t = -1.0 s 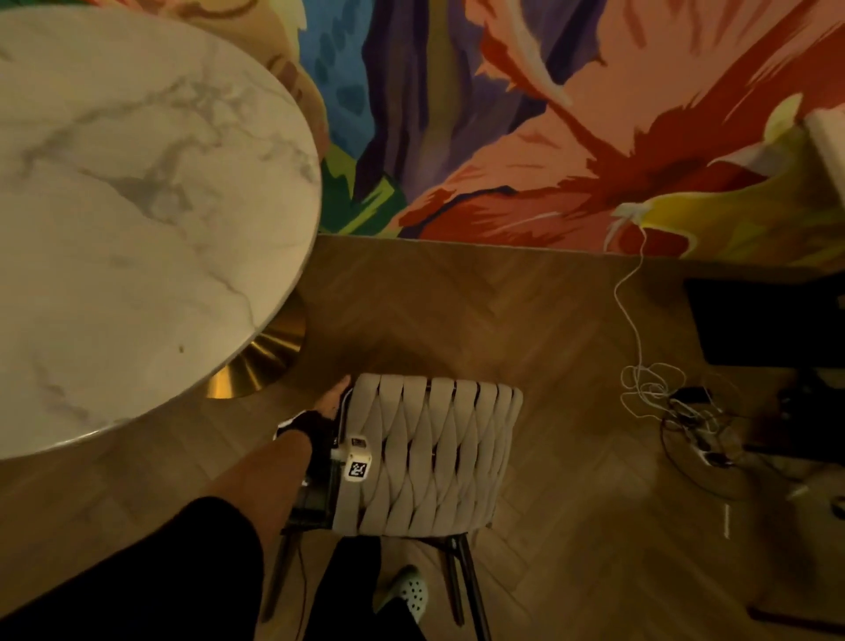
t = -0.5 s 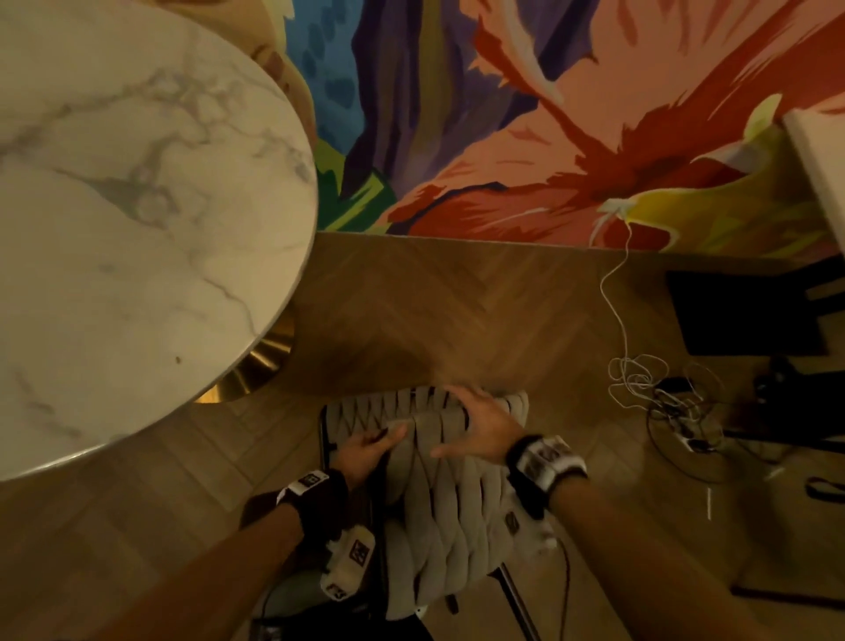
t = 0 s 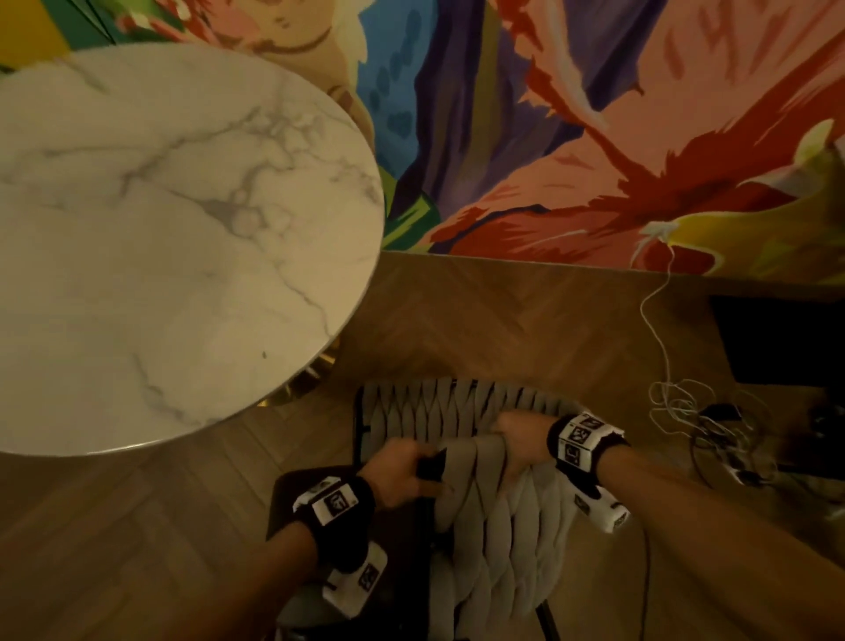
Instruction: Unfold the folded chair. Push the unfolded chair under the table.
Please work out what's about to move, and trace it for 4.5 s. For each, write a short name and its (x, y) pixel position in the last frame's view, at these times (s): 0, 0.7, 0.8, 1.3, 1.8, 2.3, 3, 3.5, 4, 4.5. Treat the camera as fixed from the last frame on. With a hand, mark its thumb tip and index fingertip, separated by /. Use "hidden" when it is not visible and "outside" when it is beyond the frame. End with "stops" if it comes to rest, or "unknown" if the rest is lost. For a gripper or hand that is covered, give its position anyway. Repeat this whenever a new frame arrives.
gray chair with woven backrest: (436, 509) (513, 380) (506, 392) (505, 456) (502, 439) (501, 354) (501, 279) (494, 271) (487, 276) (487, 285)
left hand: (452, 492)/(439, 483) (437, 499)/(433, 488) (429, 531)/(424, 522) (314, 573)/(320, 578) (296, 570)/(303, 578) (257, 560)/(260, 569) (374, 437)/(373, 424) (434, 386)/(430, 380) (421, 394)/(415, 373) (398, 440)/(400, 445)
right hand: (496, 493)/(499, 468) (500, 517)/(505, 485) (489, 550)/(488, 519) (503, 625)/(498, 618) (544, 581)/(531, 587) (542, 464)/(532, 472) (616, 356)/(607, 363) (601, 301)/(591, 309) (586, 347)/(583, 351) (597, 497)/(595, 507)

